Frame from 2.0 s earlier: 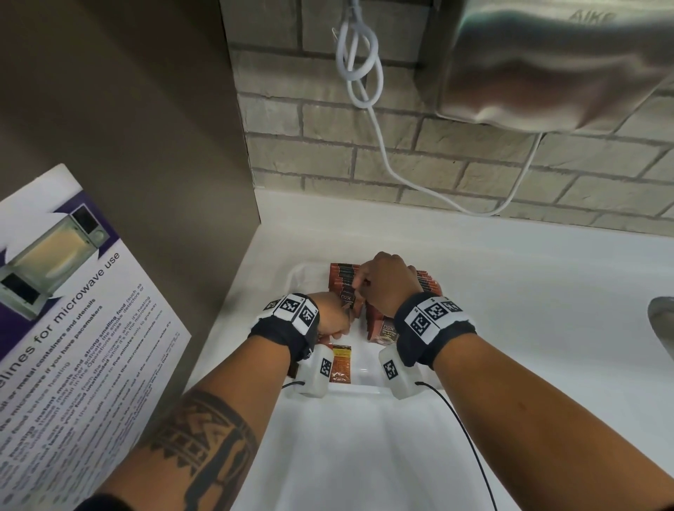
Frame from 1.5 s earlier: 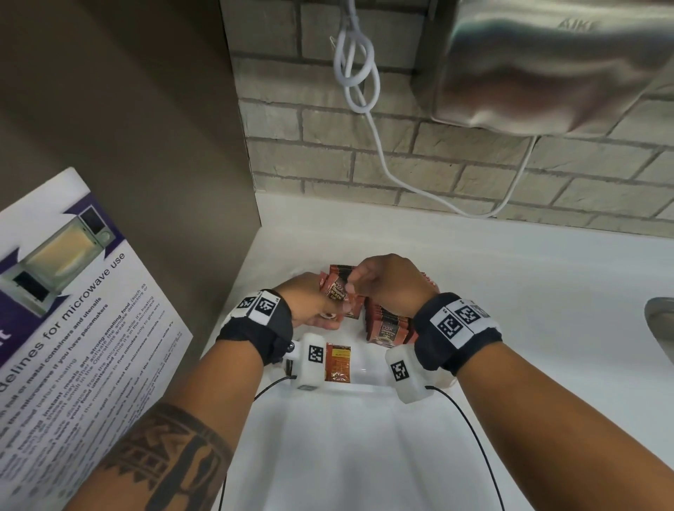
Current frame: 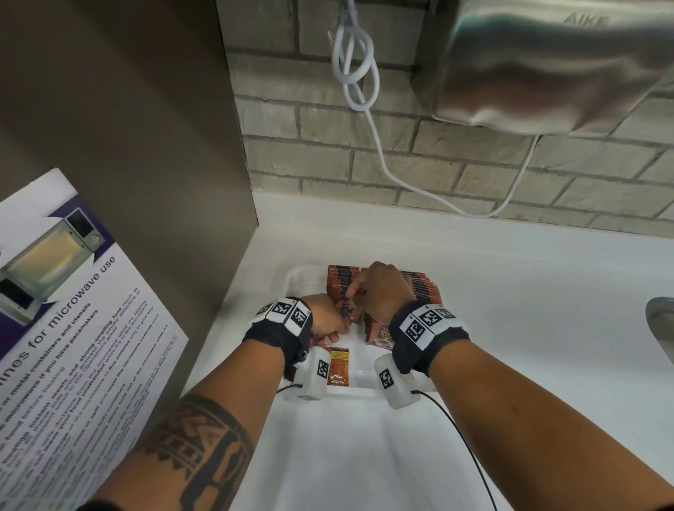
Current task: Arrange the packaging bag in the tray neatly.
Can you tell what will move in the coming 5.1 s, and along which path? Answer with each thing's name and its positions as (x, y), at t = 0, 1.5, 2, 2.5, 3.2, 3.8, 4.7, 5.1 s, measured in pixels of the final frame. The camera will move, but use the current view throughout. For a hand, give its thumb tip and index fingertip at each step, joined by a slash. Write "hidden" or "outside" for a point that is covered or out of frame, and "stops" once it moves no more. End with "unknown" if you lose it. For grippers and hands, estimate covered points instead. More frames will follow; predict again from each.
bunch of orange sachets: (337, 367) (337, 367) (337, 367) (337, 367) (337, 367) (330, 368) (348, 302) (357, 290)
orange and black sachet: hidden (338, 283) (350, 308) (348, 307) (345, 311) (345, 311) hidden hidden
left hand: (345, 330)/(343, 331) (344, 313)/(319, 311) (342, 329)/(341, 326) (343, 331)/(340, 334) (321, 336)/(324, 331) (312, 345)/(319, 335) (349, 285)/(352, 283) (345, 265)/(353, 269)
right hand: (355, 298)/(348, 302) (356, 266)/(348, 273) (349, 295)/(349, 298) (351, 298)/(346, 300) (355, 342)/(355, 348) (349, 361)/(354, 344) (355, 304)/(359, 287) (371, 283)/(381, 280)

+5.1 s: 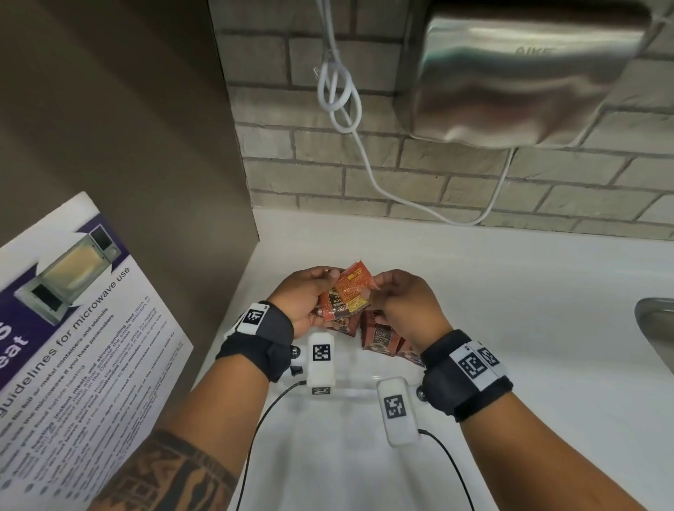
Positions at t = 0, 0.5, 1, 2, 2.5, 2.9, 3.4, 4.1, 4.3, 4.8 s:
bunch of orange sachets: (347, 293) (349, 294) (353, 293) (346, 272) (361, 269) (361, 267) (357, 275) (351, 278) (362, 287) (342, 290)
left hand: (338, 273)/(346, 276) (347, 277)/(350, 280) (354, 285)/(355, 280) (343, 250)/(330, 255) (355, 275)/(329, 268) (352, 275)/(329, 270) (341, 281)/(341, 275) (349, 271)/(342, 260) (370, 304)/(359, 272) (349, 273)/(345, 261)
right hand: (362, 289)/(371, 286) (384, 288)/(368, 286) (366, 309)/(362, 283) (373, 269)/(372, 274) (377, 258)/(385, 256) (375, 263)/(371, 248) (373, 247)/(364, 268) (361, 281)/(367, 259) (366, 263)/(377, 246) (372, 266)/(380, 247)

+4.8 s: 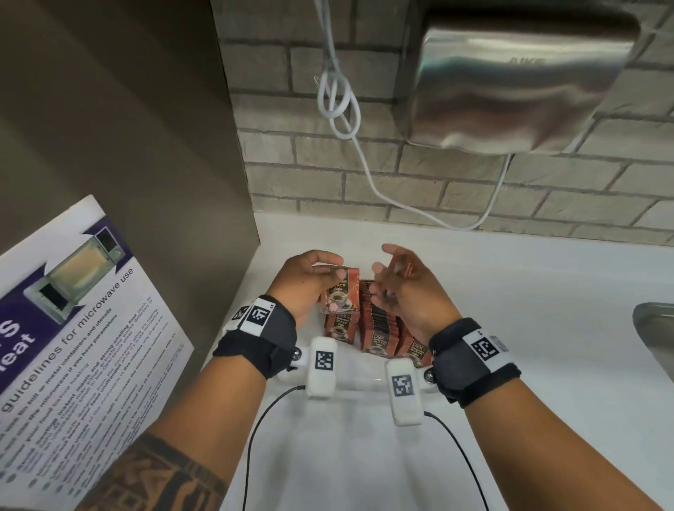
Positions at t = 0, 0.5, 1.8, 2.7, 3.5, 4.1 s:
bunch of orange sachets: (340, 292) (372, 295) (332, 354) (333, 343) (342, 345) hidden
left hand: (348, 276)/(344, 264) (381, 327)/(399, 254) (309, 357)/(328, 367) (321, 353)/(326, 349) (328, 362)/(333, 366) (332, 349)/(339, 330)
right hand: (370, 269)/(378, 250) (356, 282)/(343, 274) (345, 327)/(342, 341) (337, 333)/(338, 332) (354, 322)/(349, 328) (358, 311)/(351, 316)

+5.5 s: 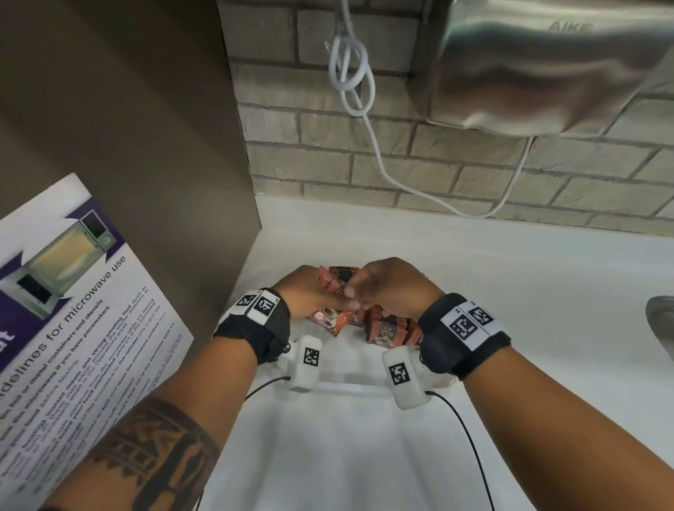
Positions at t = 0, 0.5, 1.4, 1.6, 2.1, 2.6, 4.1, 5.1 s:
left hand: (360, 309)/(346, 307) (358, 311)/(363, 290) (355, 346)/(340, 344) (356, 343)/(345, 335) (351, 343)/(346, 339) (360, 301)/(363, 290) (350, 341)/(336, 339) (346, 315)/(351, 305)
right hand: (346, 289)/(351, 292) (366, 280)/(362, 276) (362, 296)/(368, 305) (363, 297)/(360, 306) (365, 299)/(359, 307) (360, 282)/(359, 281) (356, 300)/(353, 304) (349, 294)/(349, 290)

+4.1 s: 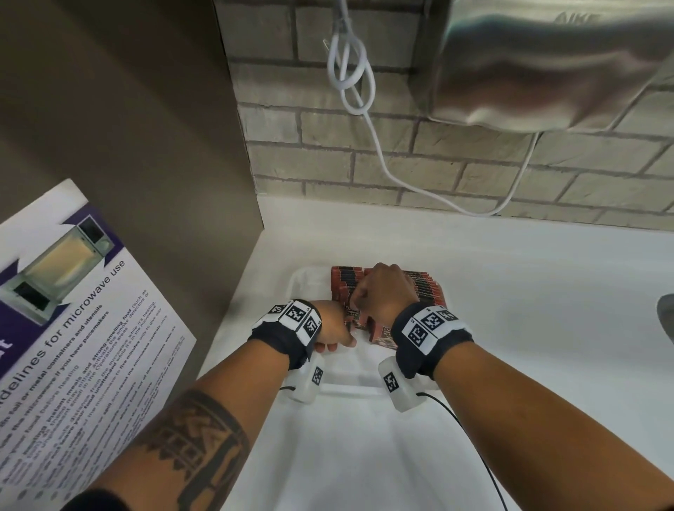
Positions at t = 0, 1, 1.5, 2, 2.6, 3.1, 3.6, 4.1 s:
bunch of orange sachets: hidden (336, 290) (316, 287) (303, 283) hidden hidden hidden hidden
orange and black sachet: hidden hidden (346, 282) (352, 295) (357, 318) stops
left hand: (353, 342)/(339, 340) (349, 316)/(353, 306) (343, 306)/(338, 301) (331, 298)/(312, 303) (355, 347)/(343, 346) stops
right hand: (359, 301)/(356, 305) (351, 295)/(352, 291) (359, 270)/(359, 273) (364, 281)/(361, 285) (361, 304)/(360, 307) (362, 309)/(356, 309) (367, 306)/(359, 306) (369, 308)/(358, 308)

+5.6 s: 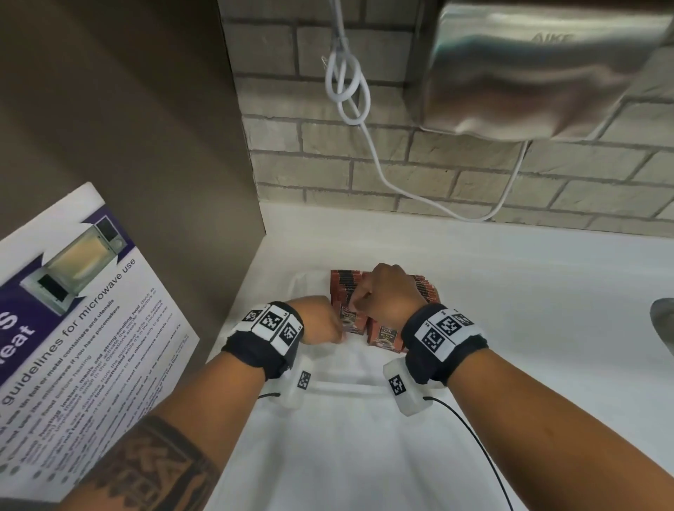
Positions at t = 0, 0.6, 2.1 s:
left hand: (339, 335)/(328, 338) (348, 345)/(340, 337) (286, 297)/(292, 292)
right hand: (356, 303)/(349, 310) (355, 318)/(357, 323) (454, 326)/(451, 325)

